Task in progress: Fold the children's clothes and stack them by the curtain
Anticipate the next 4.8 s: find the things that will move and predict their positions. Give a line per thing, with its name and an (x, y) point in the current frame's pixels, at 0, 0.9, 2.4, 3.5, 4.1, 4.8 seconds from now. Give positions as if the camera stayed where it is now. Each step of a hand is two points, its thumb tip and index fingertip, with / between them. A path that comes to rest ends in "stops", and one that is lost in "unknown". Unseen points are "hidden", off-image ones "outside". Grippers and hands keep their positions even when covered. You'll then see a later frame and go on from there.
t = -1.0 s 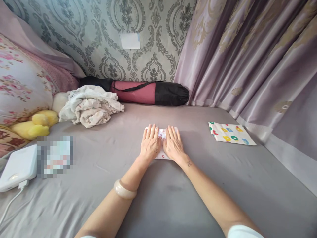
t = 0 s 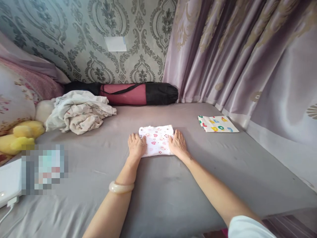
folded white garment with pink print: (157, 141) (157, 141) (163, 139) (226, 118) (219, 121) (222, 120)
left hand: (143, 137)/(137, 135) (146, 137)/(141, 140) (153, 132)/(155, 130) (143, 135)/(149, 134) stops
right hand: (171, 137)/(177, 131) (170, 141)/(171, 140) (176, 141)/(166, 140) (231, 118)/(232, 112) (231, 120)/(225, 118) (206, 127)/(210, 120)

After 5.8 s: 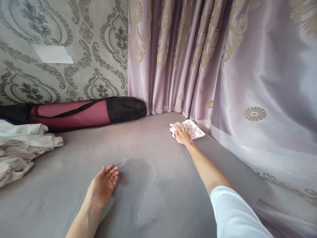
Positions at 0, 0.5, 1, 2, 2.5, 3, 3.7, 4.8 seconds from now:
folded white garment with pink print: (188, 130) (188, 130) (188, 131) (182, 134) stops
white baby cardigan with bear print: (26, 135) (26, 135) (26, 135) (26, 135) (26, 135) (11, 135) outside (98, 173)
left hand: (108, 170)/(112, 167) (112, 170)/(114, 167) (115, 167)/(117, 165) (1, 168)/outside outside unknown
right hand: (176, 131)/(177, 125) (175, 132)/(176, 127) (174, 128)/(175, 125) (117, 163)/(117, 154) stops

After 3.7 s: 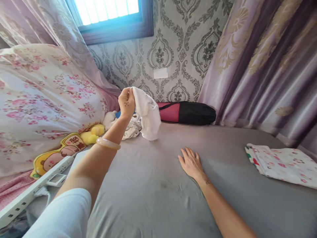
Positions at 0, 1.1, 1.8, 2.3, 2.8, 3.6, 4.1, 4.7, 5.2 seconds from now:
white baby cardigan with bear print: (147, 114) (177, 156) (186, 166) (181, 162) (187, 159) (192, 144) (195, 142) (195, 140) (192, 142)
left hand: (133, 89)/(134, 92) (191, 135)/(194, 134) (183, 158)/(178, 162) (180, 192)/(175, 179) (177, 175)/(178, 171) (172, 118)/(168, 120) (167, 117)/(166, 117) (172, 113)/(169, 113) (174, 112)/(172, 111)

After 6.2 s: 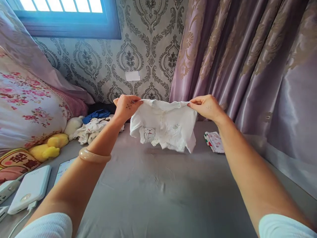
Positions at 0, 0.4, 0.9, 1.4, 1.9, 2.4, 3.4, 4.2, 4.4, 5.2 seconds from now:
white baby cardigan with bear print: (163, 125) (162, 130) (163, 123) (160, 162) stops
left hand: (143, 102)/(142, 103) (142, 104)/(139, 105) (138, 107)/(136, 106) (136, 115)/(135, 115) (146, 134)/(144, 137) (145, 134)/(144, 136) (128, 147)/(126, 149) (136, 153)/(132, 155) (135, 153)/(132, 153) (127, 145)/(128, 142)
right hand: (186, 106)/(187, 105) (188, 103)/(189, 105) (192, 111)/(192, 111) (188, 118)/(187, 118) (176, 135)/(179, 138) (175, 134)/(175, 136) (191, 152)/(195, 155) (193, 155)/(194, 154) (196, 147)/(197, 147) (202, 155)/(204, 157)

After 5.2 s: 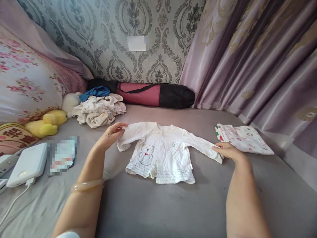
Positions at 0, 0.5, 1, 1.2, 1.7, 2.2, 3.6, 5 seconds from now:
left hand: (126, 131)/(128, 127) (124, 133)/(123, 128) (121, 134)/(115, 139) (117, 131)/(113, 134) (139, 133)/(137, 133) (172, 179)/(170, 173) (162, 165)/(159, 165) (130, 166)/(132, 157)
right hand: (211, 148)/(212, 150) (211, 149)/(212, 150) (218, 141)/(219, 139) (218, 143)/(219, 141) (216, 140)/(215, 138) (190, 181)/(186, 175) (169, 161)/(170, 165) (196, 181)/(190, 168)

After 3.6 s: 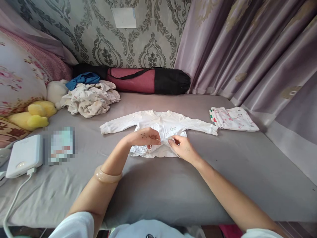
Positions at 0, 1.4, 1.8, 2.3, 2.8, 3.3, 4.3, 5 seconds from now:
left hand: (162, 144)/(159, 146) (132, 149)/(132, 141) (127, 152)/(131, 143) (131, 136)/(128, 145) (130, 123)/(127, 123) (127, 121)/(127, 119) (106, 117)/(101, 120) (106, 114)/(103, 116)
right hand: (169, 142)/(170, 145) (193, 157)/(187, 147) (197, 158)/(190, 151) (190, 146)/(189, 154) (157, 116)/(154, 116) (151, 111)/(151, 111) (142, 110)/(137, 112) (142, 109)/(139, 109)

